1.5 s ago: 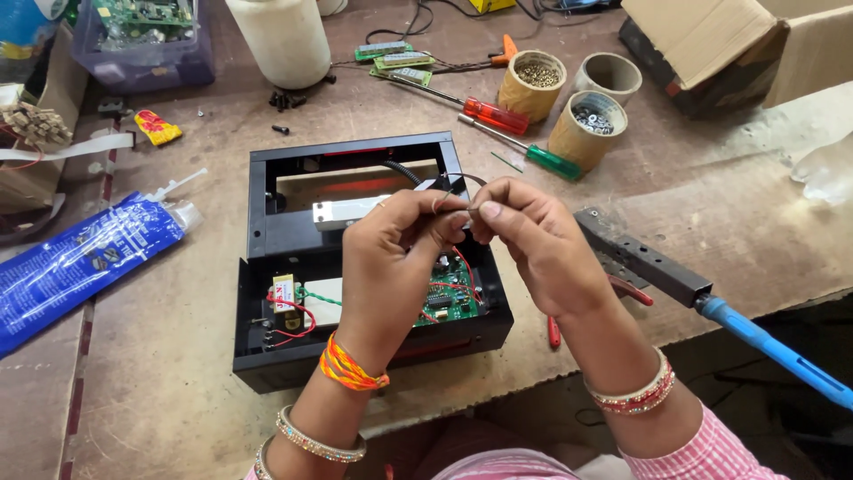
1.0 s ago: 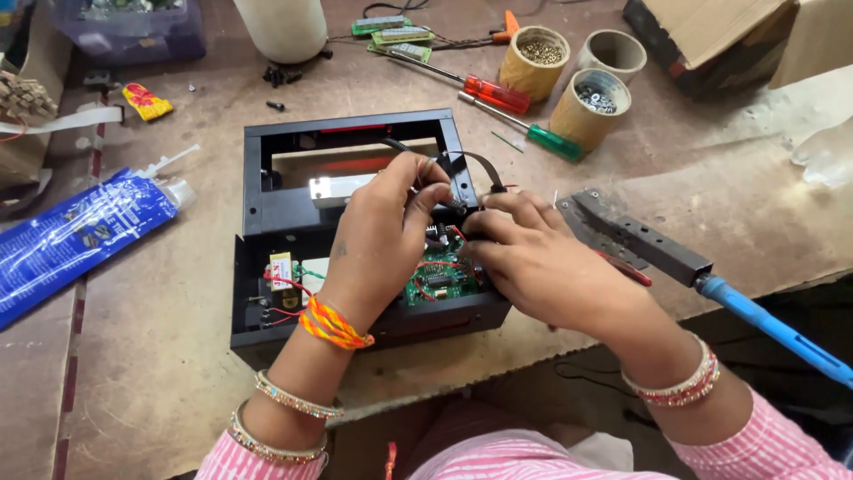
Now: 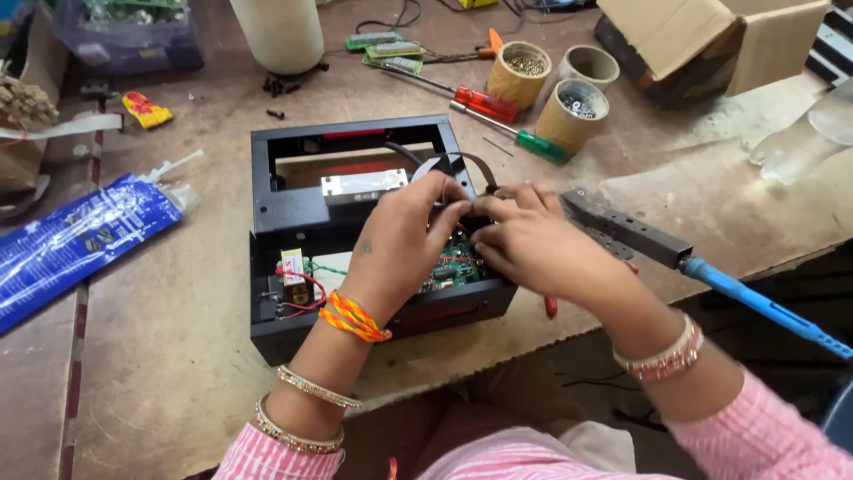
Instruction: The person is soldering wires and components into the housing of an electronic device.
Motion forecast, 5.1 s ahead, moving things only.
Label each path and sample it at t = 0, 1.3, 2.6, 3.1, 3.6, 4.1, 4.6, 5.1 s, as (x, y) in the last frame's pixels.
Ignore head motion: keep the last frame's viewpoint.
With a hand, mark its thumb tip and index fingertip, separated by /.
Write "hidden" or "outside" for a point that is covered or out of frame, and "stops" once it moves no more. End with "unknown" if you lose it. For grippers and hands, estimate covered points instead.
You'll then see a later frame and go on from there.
blue-handled soldering iron: (712, 277) (712, 277) (759, 304) (697, 259) (605, 264) (573, 267) (578, 278) (572, 279)
black cable with thin wire leads: (453, 203) (455, 193) (446, 201) (440, 204) (434, 202) (436, 200) stops
left hand: (465, 207)/(457, 200) (456, 216)/(451, 211) (450, 245)/(446, 239) (446, 250)/(439, 243) (442, 252)/(440, 246) (444, 250)/(441, 246) stops
right hand: (488, 257)/(483, 249) (472, 279)/(475, 266) (752, 311)/(765, 304) (707, 270)/(730, 247) (605, 255)/(622, 266) (568, 253)/(570, 255) (555, 264)/(557, 268) (551, 268)/(555, 271)

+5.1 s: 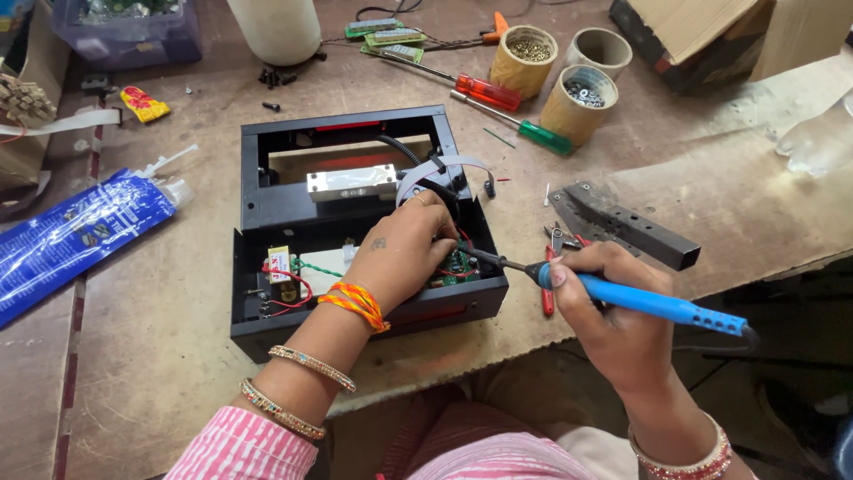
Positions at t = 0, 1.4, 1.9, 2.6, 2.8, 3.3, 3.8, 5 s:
blue-handled soldering iron: (578, 283) (598, 298) (612, 301) (671, 237) (589, 218) (559, 210) (535, 193) (527, 196)
black cable with thin wire leads: (446, 197) (445, 196) (445, 197) (443, 201) (450, 198) (452, 201) (463, 212) (461, 217)
left hand: (451, 244)/(446, 238) (450, 244)/(443, 239) (450, 244)/(443, 239) (444, 264)/(443, 234) (442, 264)/(439, 238) (455, 232)/(453, 221) (473, 239)/(464, 192) (469, 253)/(473, 248)
right hand: (558, 268)/(563, 271) (586, 282)/(592, 285) (603, 286)/(609, 287) (672, 257)/(668, 224) (577, 239)/(567, 211) (525, 229)/(532, 213) (489, 232)/(508, 196) (484, 233)/(501, 202)

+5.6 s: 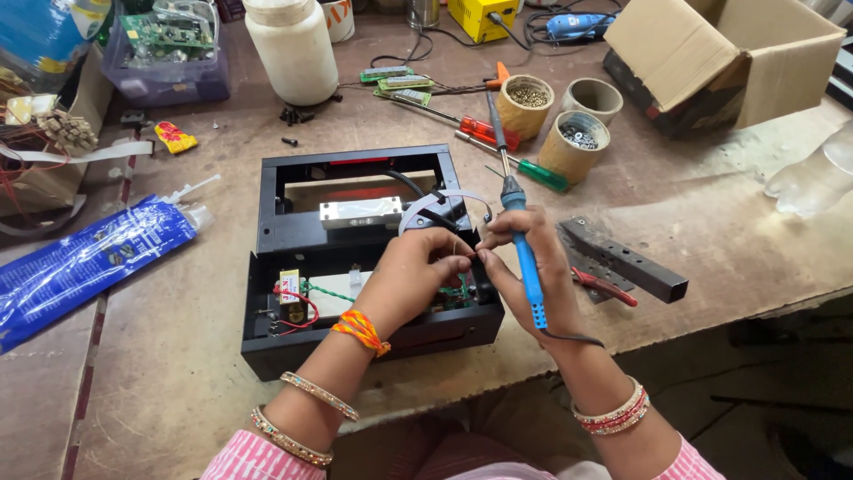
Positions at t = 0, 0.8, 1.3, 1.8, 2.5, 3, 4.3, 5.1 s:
blue-handled soldering iron: (517, 221) (666, 255) (670, 301) (622, 319) (576, 329) (573, 328) (588, 333) (605, 333)
black cable with thin wire leads: (461, 240) (453, 230) (451, 225) (455, 228) stops
left hand: (465, 262)/(468, 257) (459, 283)/(461, 278) (459, 279)/(460, 273) stops
right hand: (486, 253)/(498, 229) (660, 263)/(671, 245) (676, 298)/(666, 293) (616, 312)/(626, 312) (564, 320)/(580, 311) (560, 320)/(576, 313) (581, 326)/(596, 315) (597, 323)/(615, 313)

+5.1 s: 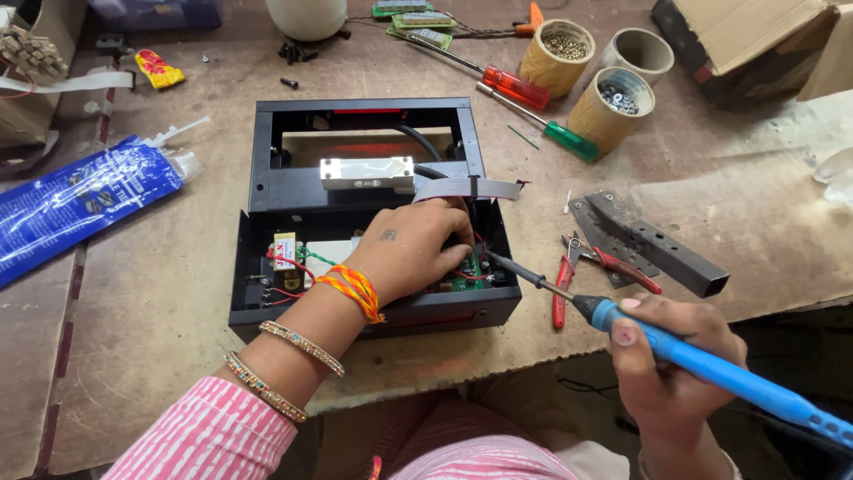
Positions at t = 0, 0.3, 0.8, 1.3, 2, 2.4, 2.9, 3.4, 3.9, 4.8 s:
blue-handled soldering iron: (632, 328) (607, 321) (591, 318) (608, 321) (624, 324) (631, 325) (699, 248) (624, 223) (560, 221) (563, 218)
black cable with thin wire leads: (465, 201) (465, 201) (463, 203) (465, 203) (464, 200) (465, 199) (466, 193) (469, 194) (487, 217) (487, 215)
left hand: (465, 252)/(463, 247) (466, 248)/(463, 244) (464, 249)/(461, 245) (464, 251)/(463, 245) (464, 248)/(461, 244) (465, 248)/(460, 244) (412, 277)/(450, 248) (462, 244)/(466, 237) (495, 237)/(500, 242) (496, 228)/(501, 236)
right hand: (624, 317)/(645, 306) (601, 314)/(618, 304) (582, 311)/(600, 303) (598, 315)/(615, 305) (619, 315)/(636, 307) (628, 317)/(641, 313) (691, 264)/(706, 232) (608, 236)/(614, 215) (525, 239)/(539, 226) (525, 239)/(541, 222)

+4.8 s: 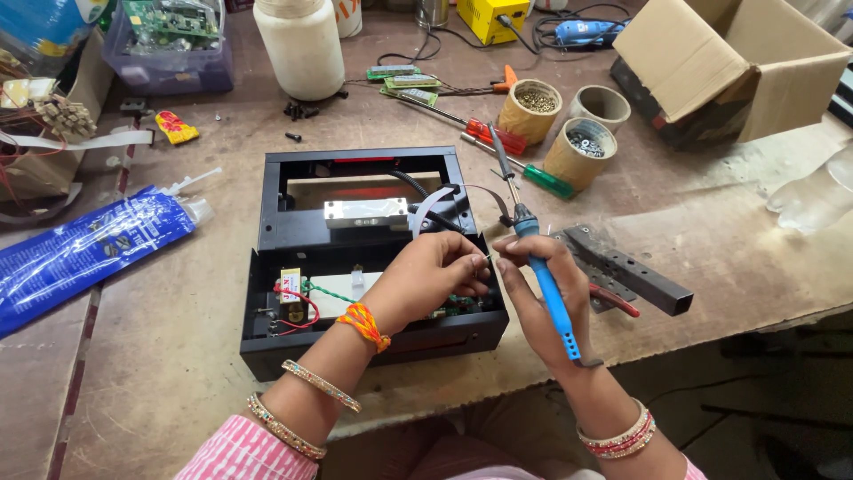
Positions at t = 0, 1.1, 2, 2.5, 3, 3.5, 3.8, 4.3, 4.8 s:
blue-handled soldering iron: (533, 245) (523, 252) (499, 269) (520, 254) (518, 262) (528, 257) (518, 260) (515, 257) (527, 250)
left hand: (478, 258)/(484, 266) (479, 276)/(477, 270) (479, 277)/(478, 268) (476, 280)/(478, 278) (487, 280)/(480, 272) (480, 290)/(484, 288) (482, 284)/(479, 275) (484, 281)/(479, 272) (488, 277)/(487, 277)
right hand: (502, 265)/(514, 249) (497, 269)/(506, 257) (493, 283)/(486, 272) (501, 269)/(506, 260) (504, 275)/(508, 265) (510, 273)/(515, 263) (506, 278)/(509, 267) (495, 278)/(501, 267) (501, 276)/(510, 256)

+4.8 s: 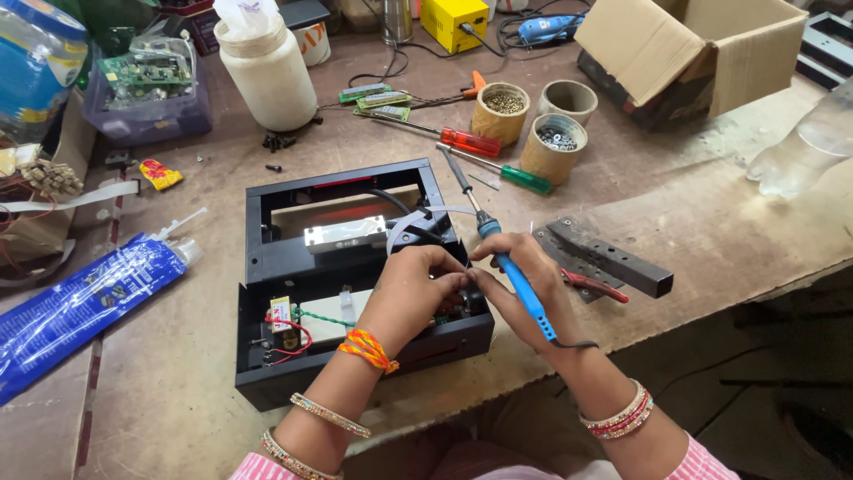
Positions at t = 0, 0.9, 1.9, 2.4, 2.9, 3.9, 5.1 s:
blue-handled soldering iron: (497, 245) (502, 250) (592, 245) (505, 259) (481, 255) (613, 295) (552, 320)
left hand: (466, 276)/(466, 277) (462, 281)/(458, 275) (441, 295)/(446, 291) (451, 278)/(445, 271) (451, 277)/(450, 277) (439, 295)/(440, 287) (436, 294)/(434, 288)
right hand: (477, 273)/(482, 253) (481, 267)/(487, 254) (572, 257)/(585, 242) (480, 278)/(489, 267) (463, 279)/(470, 265) (613, 289)/(614, 290) (539, 310)/(555, 314)

